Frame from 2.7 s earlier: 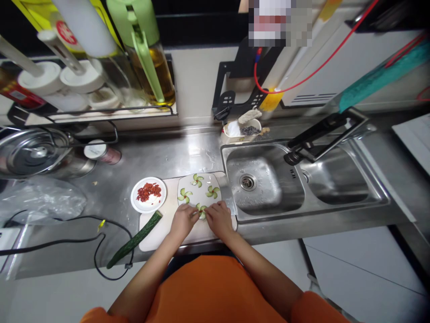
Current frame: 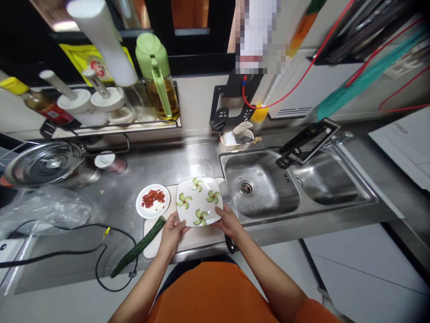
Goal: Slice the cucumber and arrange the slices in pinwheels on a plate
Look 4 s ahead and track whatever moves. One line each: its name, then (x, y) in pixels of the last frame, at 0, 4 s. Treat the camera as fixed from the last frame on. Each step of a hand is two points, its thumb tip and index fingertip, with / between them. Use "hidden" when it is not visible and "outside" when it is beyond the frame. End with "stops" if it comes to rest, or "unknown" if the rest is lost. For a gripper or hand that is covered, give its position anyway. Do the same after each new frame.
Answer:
left hand: (187, 219)/(183, 212) (190, 225)/(192, 222)

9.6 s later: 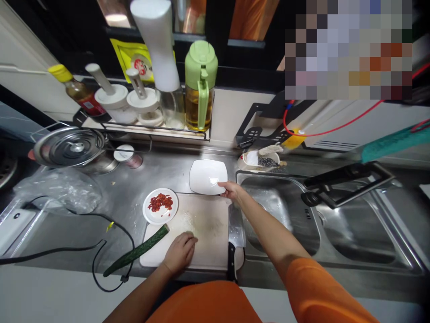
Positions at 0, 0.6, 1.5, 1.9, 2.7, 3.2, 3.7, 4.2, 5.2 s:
long green cucumber: (138, 252) (138, 252) (136, 252) (172, 247) (181, 242) (184, 239) stops
black-handled kitchen knife: (232, 242) (232, 242) (231, 235) (238, 236) (216, 231) (213, 228) (214, 236) stops
left hand: (192, 245)/(198, 240) (192, 245)/(198, 240) (162, 239)/(157, 230) (193, 241)/(195, 229) (196, 233)/(199, 221) (202, 230)/(205, 223) stops
right hand: (216, 183)/(217, 181) (214, 186)/(216, 185) (226, 244)/(231, 237) (236, 247)/(238, 240) (222, 248)/(218, 238) (221, 242)/(215, 232) (226, 257)/(217, 245) (227, 256)/(218, 249) (226, 252)/(217, 247)

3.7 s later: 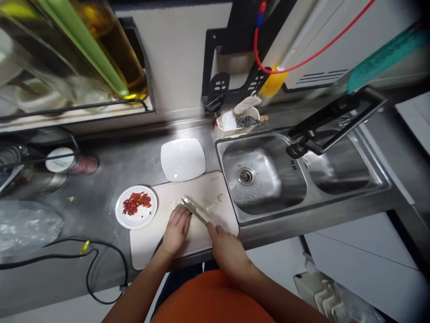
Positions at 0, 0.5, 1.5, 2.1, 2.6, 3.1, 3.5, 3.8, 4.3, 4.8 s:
black-handled kitchen knife: (204, 219) (203, 220) (201, 217) (200, 213) (197, 210) (204, 215) (204, 219) (203, 219) (203, 217) (201, 214)
right hand: (219, 237)/(209, 227) (220, 235)/(210, 230) (218, 232)/(209, 229) (216, 228)/(207, 225) (209, 222)/(201, 218) (218, 233)/(210, 228) (220, 236)/(210, 231) (219, 234)/(210, 232) (218, 231)/(208, 229) (213, 228)/(205, 225)

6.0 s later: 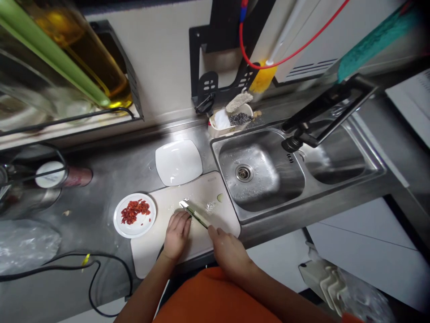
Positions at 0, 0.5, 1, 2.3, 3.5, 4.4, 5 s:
black-handled kitchen knife: (204, 223) (203, 222) (203, 221) (195, 215) (202, 222) (199, 218) (195, 215)
round cucumber slice: hidden hidden hidden (194, 207) (205, 196) stops
right hand: (220, 239)/(212, 235) (221, 237)/(211, 234) (218, 235)/(209, 232) (207, 226)/(200, 222) (218, 236)/(209, 233) (211, 230)/(204, 227) (206, 225)/(200, 221)

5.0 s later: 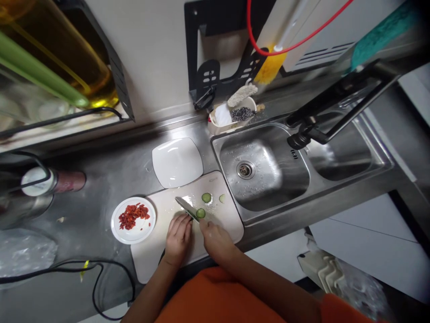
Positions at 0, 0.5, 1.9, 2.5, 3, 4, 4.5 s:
black-handled kitchen knife: (197, 218) (203, 218) (201, 223) (198, 220) (197, 219) (205, 228) (205, 229)
right hand: (209, 229)/(202, 224) (219, 233)/(210, 225) (216, 237)/(208, 234) (211, 232)/(204, 229) (208, 229)/(202, 227) (222, 243)/(214, 239) (223, 245)/(214, 241)

